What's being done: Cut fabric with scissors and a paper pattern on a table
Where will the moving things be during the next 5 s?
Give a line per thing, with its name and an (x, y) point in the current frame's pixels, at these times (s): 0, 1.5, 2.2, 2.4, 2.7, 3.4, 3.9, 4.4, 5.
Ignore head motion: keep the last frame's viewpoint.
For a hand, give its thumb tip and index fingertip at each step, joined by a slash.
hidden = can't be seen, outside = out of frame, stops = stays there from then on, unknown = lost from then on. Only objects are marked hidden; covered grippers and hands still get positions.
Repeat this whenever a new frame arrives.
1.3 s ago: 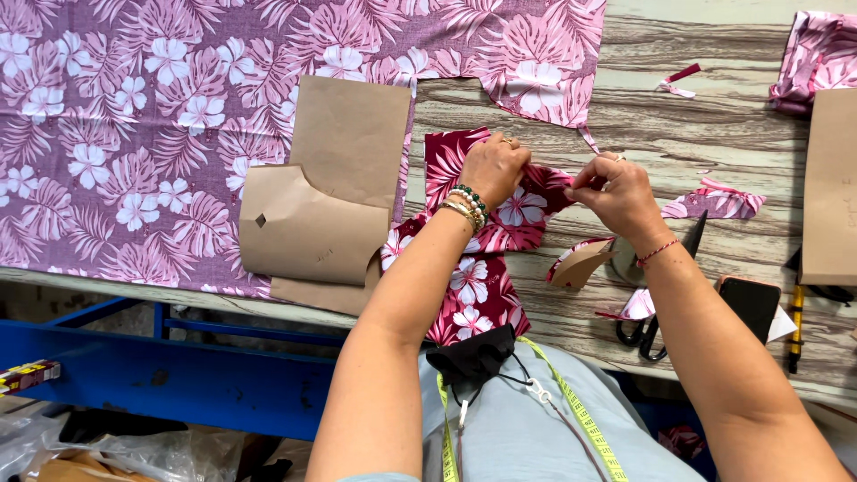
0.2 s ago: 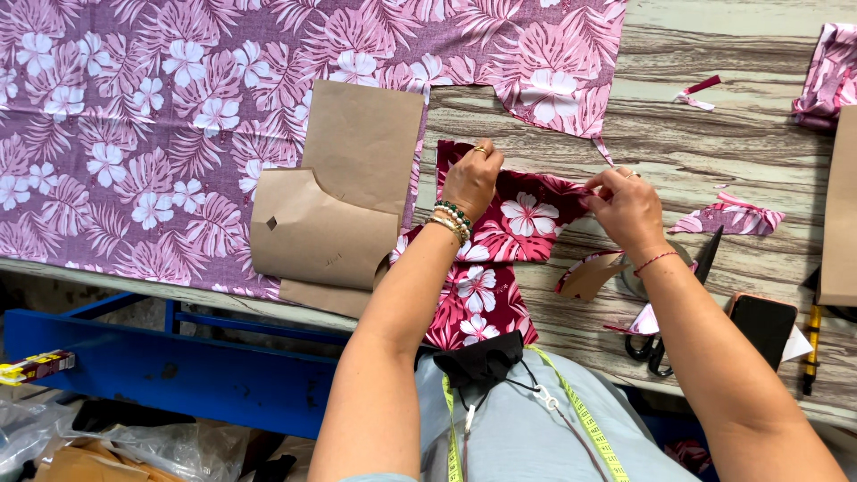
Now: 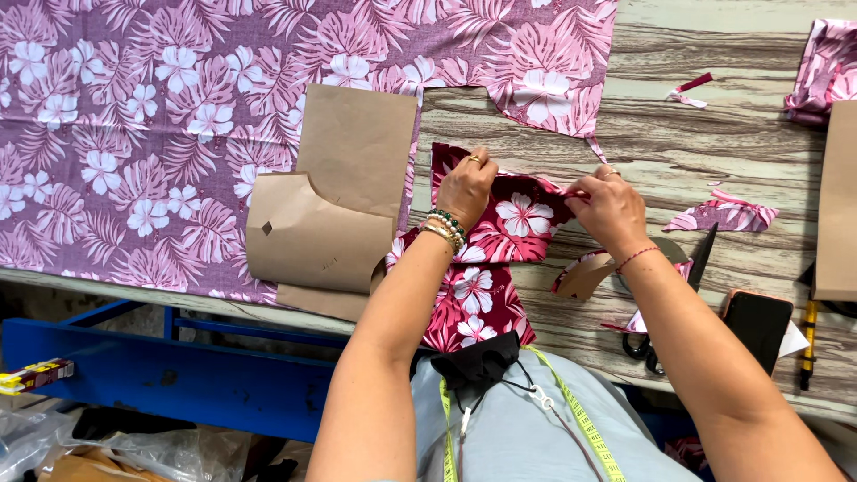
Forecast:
cut floral fabric piece: (510, 212) (484, 194) (426, 173) (433, 197) (442, 204) (450, 163) (414, 231) stops
cut floral fabric piece: (475, 303) (475, 303) (475, 303) (475, 303) (475, 303) (475, 303) (448, 313) (443, 341) (439, 315)
left hand: (482, 172)/(487, 178) (463, 144)/(467, 143) (435, 245)/(434, 247) (446, 270)/(446, 274) (449, 284)/(450, 286) (452, 282)/(453, 286) (438, 334)/(420, 331) (422, 354)/(422, 347) (402, 290)/(403, 287)
right hand: (572, 201)/(574, 195) (559, 180)/(551, 168) (542, 208)/(533, 207) (545, 238)/(533, 234) (548, 184)/(540, 175) (573, 95)/(581, 95) (530, 273)/(532, 269) (487, 372)/(487, 365) (524, 259)/(529, 248)

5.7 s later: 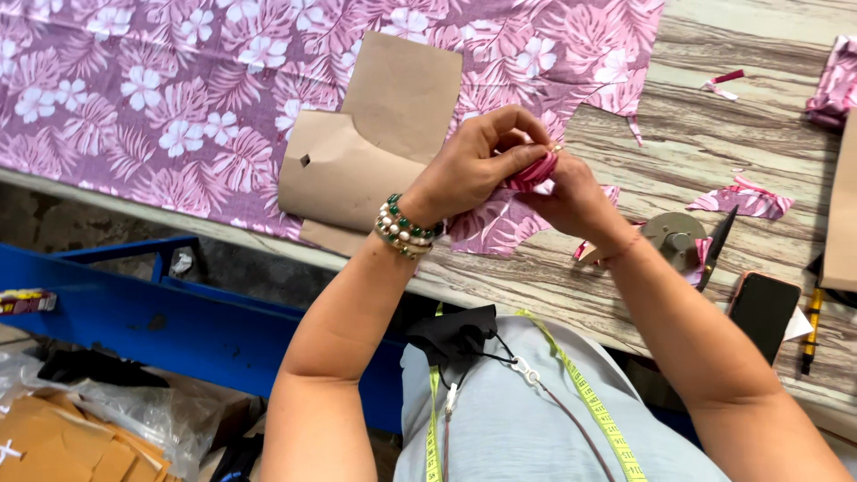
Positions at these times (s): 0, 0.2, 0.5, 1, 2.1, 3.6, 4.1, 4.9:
cut floral fabric piece: (529, 171) (521, 139) (567, 100) (617, 25) (454, 35) (538, 131) stops
left hand: (546, 147)/(550, 138) (510, 118)/(514, 104) (484, 113)/(499, 87) (503, 6)/(492, 18) (444, 124)/(425, 111) (485, 227)/(466, 223) (482, 230)/(471, 229) (476, 231)/(469, 232)
right hand: (499, 207)/(507, 175) (550, 153)/(545, 136) (637, 103)/(636, 97) (760, 36)/(755, 58) outside (605, 199)/(621, 195) (608, 181)/(619, 174) (606, 168)/(608, 152)

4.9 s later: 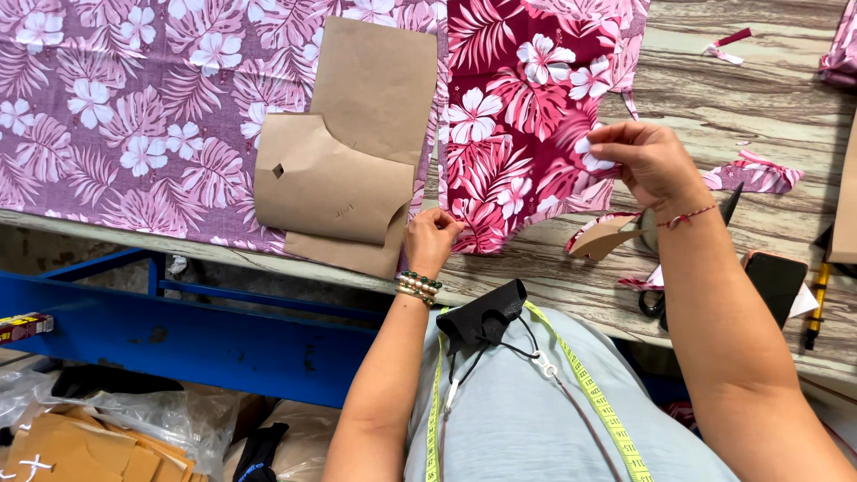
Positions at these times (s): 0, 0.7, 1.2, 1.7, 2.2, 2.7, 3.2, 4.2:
cut floral fabric piece: (583, 198) (551, 161) (528, 133) (511, 208) (506, 179) (504, 173) (482, 166) (571, 166)
cut floral fabric piece: (520, 120) (520, 124) (528, 125) (509, 204) (503, 176) (501, 168) (478, 162) (594, 160)
left hand: (461, 226)/(453, 228) (446, 226)/(431, 218) (456, 234)/(451, 229) (459, 299)/(454, 266) (433, 161)/(435, 160) (440, 154)/(417, 143) (499, 217)/(488, 195) (535, 231)/(540, 232)
right hand: (594, 154)/(597, 135) (593, 192)/(618, 178) (607, 183)/(620, 178) (603, 259)/(619, 237) (587, 173)/(590, 152) (574, 155)/(606, 134) (532, 159)/(540, 152) (560, 186)/(549, 186)

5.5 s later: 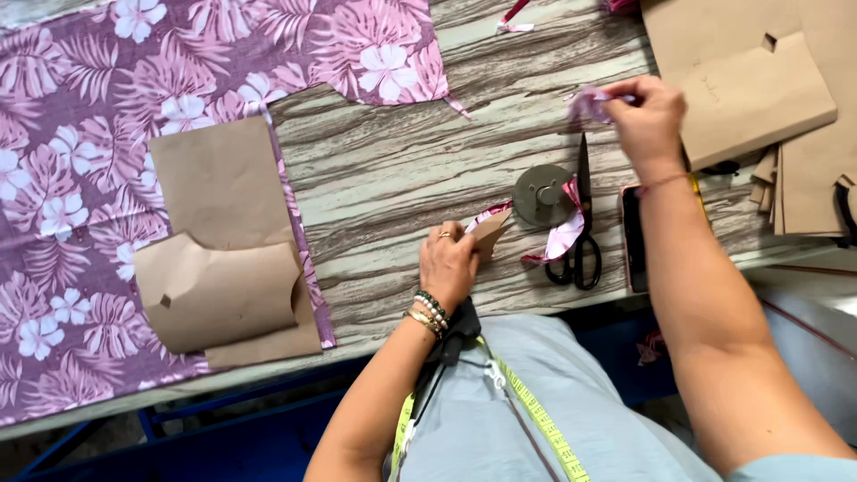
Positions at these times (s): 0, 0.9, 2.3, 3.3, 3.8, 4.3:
small curved paper pattern: (490, 233) (406, 238) hidden (561, 184) hidden hidden
bodice-shaped paper pattern: (217, 292) (217, 292) (229, 280) (265, 267) hidden hidden
rectangular paper pattern: (222, 201) (222, 201) (222, 201) (222, 201) (255, 230) (263, 227)
triangular pink fabric scrap: (593, 104) (490, 246) (479, 246) stops
pale pink fabric scrap: (562, 236) (495, 258) (484, 254) stops
left hand: (480, 259)/(470, 244) (425, 240)/(420, 239) (177, 325)/(141, 331) (205, 324)/(184, 308) (210, 340)/(183, 337) (222, 346)/(199, 341)
right hand: (600, 106)/(596, 98) (503, 256)/(490, 247) (360, 282)/(361, 269) (311, 284)/(327, 270) (622, 138)/(618, 147) (406, 240)/(410, 224)

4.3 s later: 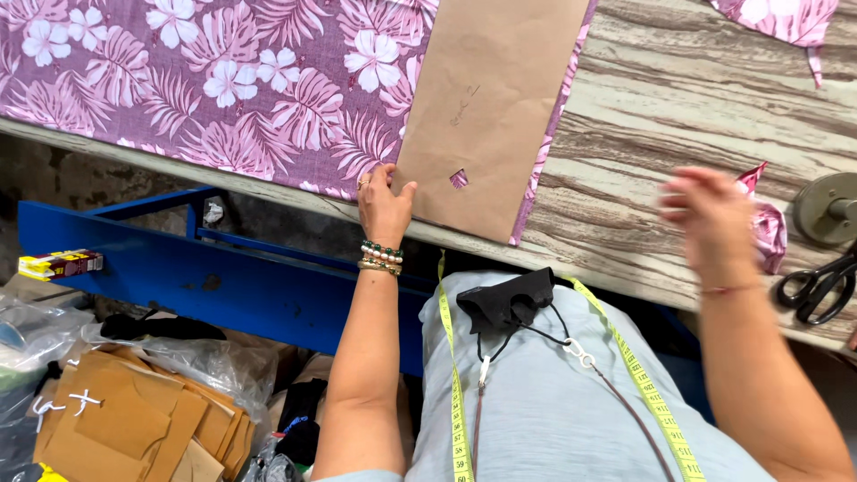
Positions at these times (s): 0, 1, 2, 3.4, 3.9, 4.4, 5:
rectangular paper pattern: (493, 94) (501, 90) (494, 109) (496, 93) (499, 100) (500, 77) (501, 94)
left hand: (413, 187)/(394, 170) (409, 191)/(406, 169) (408, 191)/(405, 170) (422, 185)/(420, 162) (512, 211)/(510, 177) (515, 216)/(513, 175) (513, 194)/(497, 149)
right hand: (687, 177)/(702, 163) (530, 213)/(534, 200) (530, 215)/(532, 201) (529, 214)/(530, 201) (532, 210)/(532, 200) (536, 206)/(540, 188) (669, 186)/(680, 168)

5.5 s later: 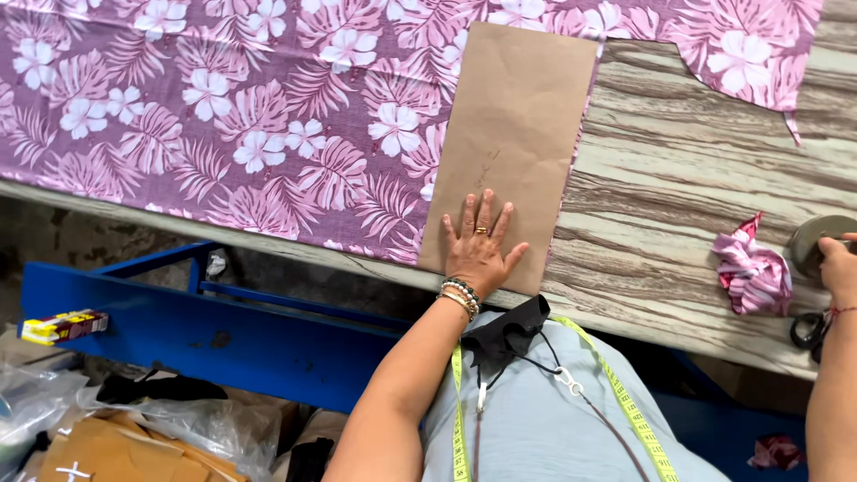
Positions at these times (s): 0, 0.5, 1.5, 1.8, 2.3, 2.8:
round metal weight: (820, 246) (567, 213) (531, 223) stops
black scissors: (811, 331) (811, 331) (855, 303) outside (751, 207) (709, 30)
left hand: (527, 245)/(509, 200) (510, 239)/(504, 204) (499, 241)/(500, 208) (499, 238)/(500, 206) (493, 219)/(463, 189) (527, 126)/(498, 94)
right hand: (819, 238)/(833, 231) (568, 218)/(570, 203) (815, 326)/(835, 333) (840, 317)/(851, 327) (732, 236)/(747, 243) (700, 108)/(722, 111)

